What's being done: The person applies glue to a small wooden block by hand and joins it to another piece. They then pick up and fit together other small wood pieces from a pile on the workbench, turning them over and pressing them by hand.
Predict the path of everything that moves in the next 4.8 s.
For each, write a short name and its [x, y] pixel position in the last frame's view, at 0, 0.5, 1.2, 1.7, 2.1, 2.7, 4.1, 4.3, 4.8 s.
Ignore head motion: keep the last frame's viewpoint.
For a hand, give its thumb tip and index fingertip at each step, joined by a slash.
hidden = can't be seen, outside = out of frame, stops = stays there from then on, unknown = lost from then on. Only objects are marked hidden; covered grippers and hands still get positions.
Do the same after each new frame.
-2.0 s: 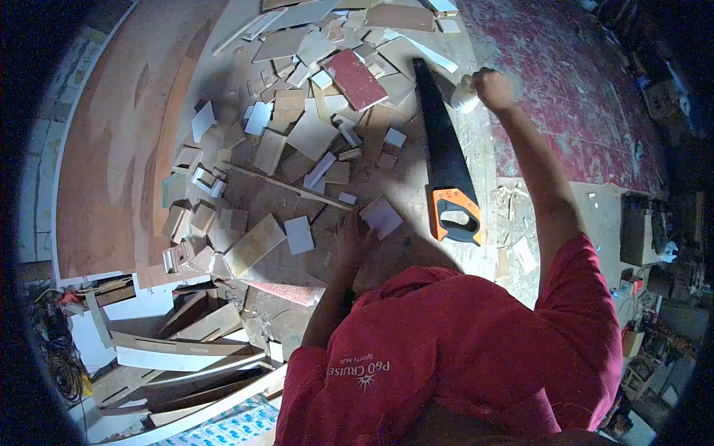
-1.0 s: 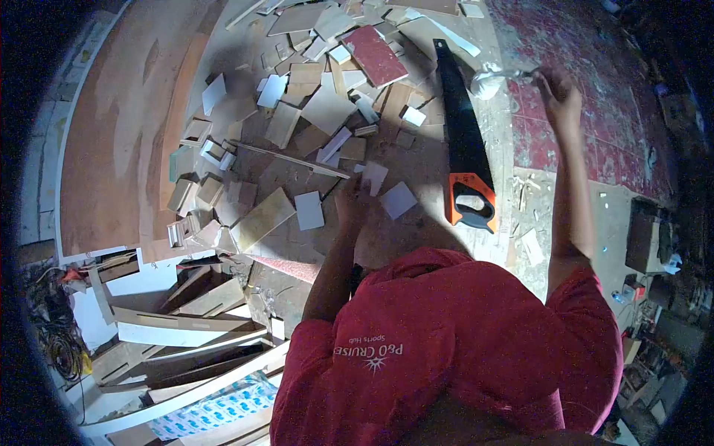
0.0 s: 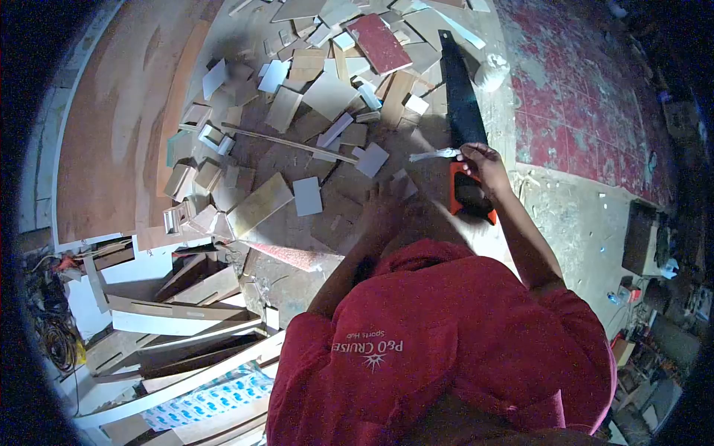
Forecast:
glue-coated applicator stick: [436, 154] [447, 164] [429, 165] [436, 147] [423, 151] [421, 151] [457, 165] [459, 151] [458, 142]
small white-faced wooden block: [403, 186] [390, 193] [392, 177] [397, 163] [393, 152] [384, 144] [411, 181] [414, 182] [417, 180]
left hand: [412, 202]/[402, 180] [408, 206]/[401, 184] [399, 203]/[367, 155] [409, 189]/[370, 141] [413, 172]/[361, 130] [404, 166]/[353, 125] [415, 221]/[379, 135] [405, 226]/[381, 135] [417, 222]/[382, 133]
right hand: [465, 150]/[462, 149] [477, 159]/[472, 157] [467, 162]/[459, 161] [474, 159]/[466, 150] [457, 184]/[453, 174] [464, 192]/[460, 182] [504, 159]/[492, 152] [509, 152]/[499, 143] [511, 156]/[505, 144]

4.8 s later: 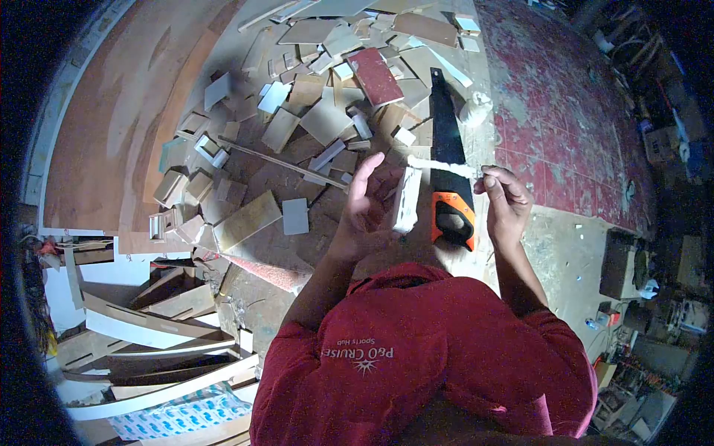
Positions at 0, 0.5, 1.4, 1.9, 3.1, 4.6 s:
glue-coated applicator stick: [444, 167] [439, 171] [439, 177] [436, 179] [437, 161] [406, 183]
small white-faced wooden block: [406, 200] [400, 188] [393, 179] [396, 187] [402, 188] [397, 174]
left hand: [405, 235]/[378, 156] [403, 223]/[369, 149] [397, 214]/[360, 142] [402, 219]/[363, 147] [404, 219]/[370, 147] [403, 213]/[352, 141]
right hand: [490, 180]/[485, 170] [479, 186]/[474, 178] [489, 182]/[477, 175] [479, 176]/[468, 172] [475, 165]/[465, 160] [446, 193]/[441, 184]

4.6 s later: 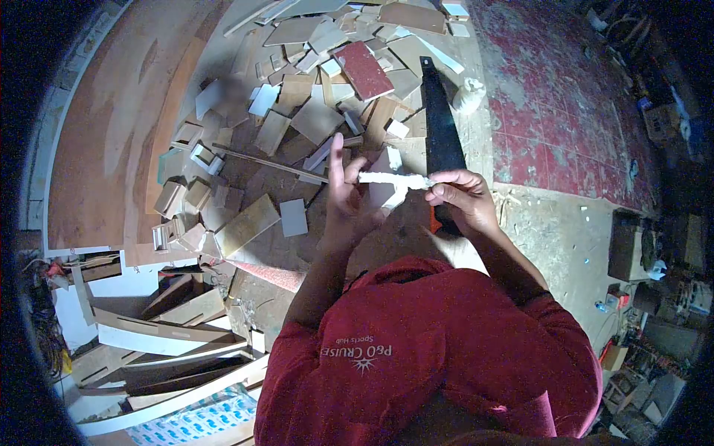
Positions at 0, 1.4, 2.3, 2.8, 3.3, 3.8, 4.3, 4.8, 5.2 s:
glue-coated applicator stick: [396, 180] [398, 187] [478, 83] stops
small white-faced wooden block: [386, 172] [378, 172] [352, 209] [346, 229] [362, 224] [382, 195] stops
small flat white wood piece: hidden hidden [355, 181] [355, 181] [364, 178] [391, 179] [386, 179] [382, 179] [377, 179]
left hand: [394, 211]/[338, 141] [394, 200]/[330, 138] [361, 222]/[324, 184] [358, 244]/[322, 212] [377, 233]/[339, 203] [391, 211]/[364, 176] [389, 210]/[360, 174] stops
right hand: [438, 188]/[432, 179] [440, 186]/[429, 179] [489, 64]/[490, 65] [437, 107]/[439, 102] [378, 182]/[368, 168] [407, 182]/[408, 176] [400, 186]/[405, 179] [391, 188]/[399, 179] [383, 187]/[389, 179]

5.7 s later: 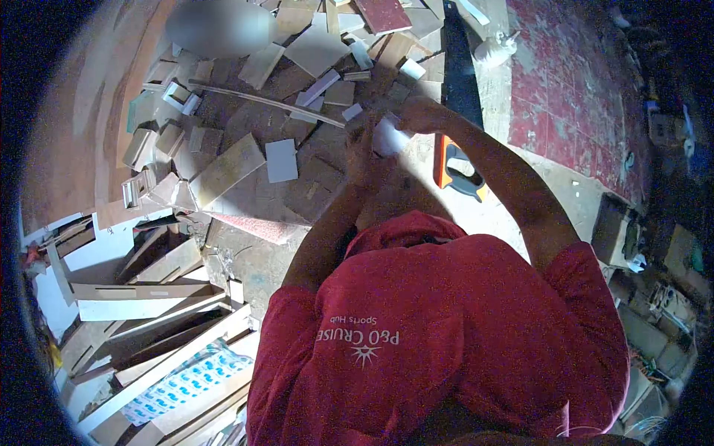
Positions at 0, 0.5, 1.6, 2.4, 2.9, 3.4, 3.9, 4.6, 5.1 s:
small white-faced wooden block: [389, 137] [387, 136] [409, 138] [402, 143] [383, 116] [396, 145] stops
small flat white wood piece: [395, 120] [402, 123] [424, 121] [439, 142] [403, 99] [405, 128] [403, 132] [401, 128] [397, 129]
left hand: [397, 161]/[374, 114] [374, 159]/[350, 127] [429, 175]/[394, 108] [395, 160]/[402, 124] [378, 150]/[367, 115] [390, 163]/[372, 120] [385, 166]/[367, 142] [394, 163]/[373, 129] [388, 171]/[365, 124]
right hand: [385, 116]/[390, 101] [390, 153]/[404, 102] [423, 176]/[437, 89] [429, 181]/[418, 99] [408, 174]/[441, 74] [404, 166]/[405, 101] [421, 135]/[420, 115] [411, 147]/[415, 101] [407, 160]/[406, 110]

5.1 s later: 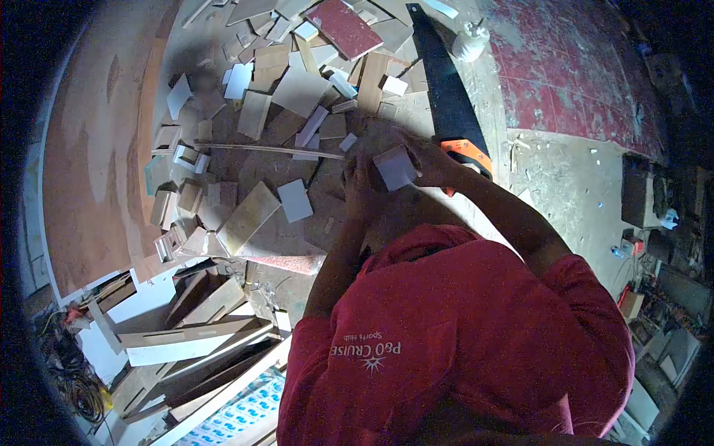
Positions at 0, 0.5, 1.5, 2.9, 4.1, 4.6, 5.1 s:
small white-faced wooden block: [396, 168] [396, 168] [395, 168] [386, 176] [279, 239] stops
small flat white wood piece: [389, 153] [389, 152] [388, 152] [375, 159] hidden hidden hidden
left hand: [395, 191]/[362, 151] [399, 194]/[370, 155] [397, 192]/[369, 154] [391, 205]/[361, 166] [303, 240]/[264, 246] [299, 251]/[266, 240] [297, 253]/[271, 236]
right hand: [410, 176]/[397, 130] [418, 177]/[405, 156] [419, 175]/[403, 158] [395, 178]/[389, 136] [392, 195]/[376, 161] [332, 256]/[304, 222] [349, 205]/[348, 166]

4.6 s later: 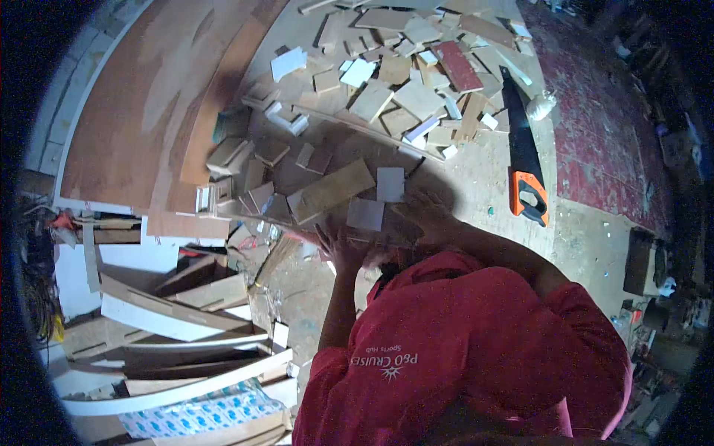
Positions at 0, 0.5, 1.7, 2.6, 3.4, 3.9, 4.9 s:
red rectangular board: [456, 67] [456, 67] [443, 25] [461, 38] stops
right hand: [416, 243]/[401, 204] [441, 202]/[448, 169] [442, 39]/[442, 20] [405, 42]/[413, 34] [393, 60]/[390, 55] [409, 55]/[404, 49] [365, 82]/[344, 70]

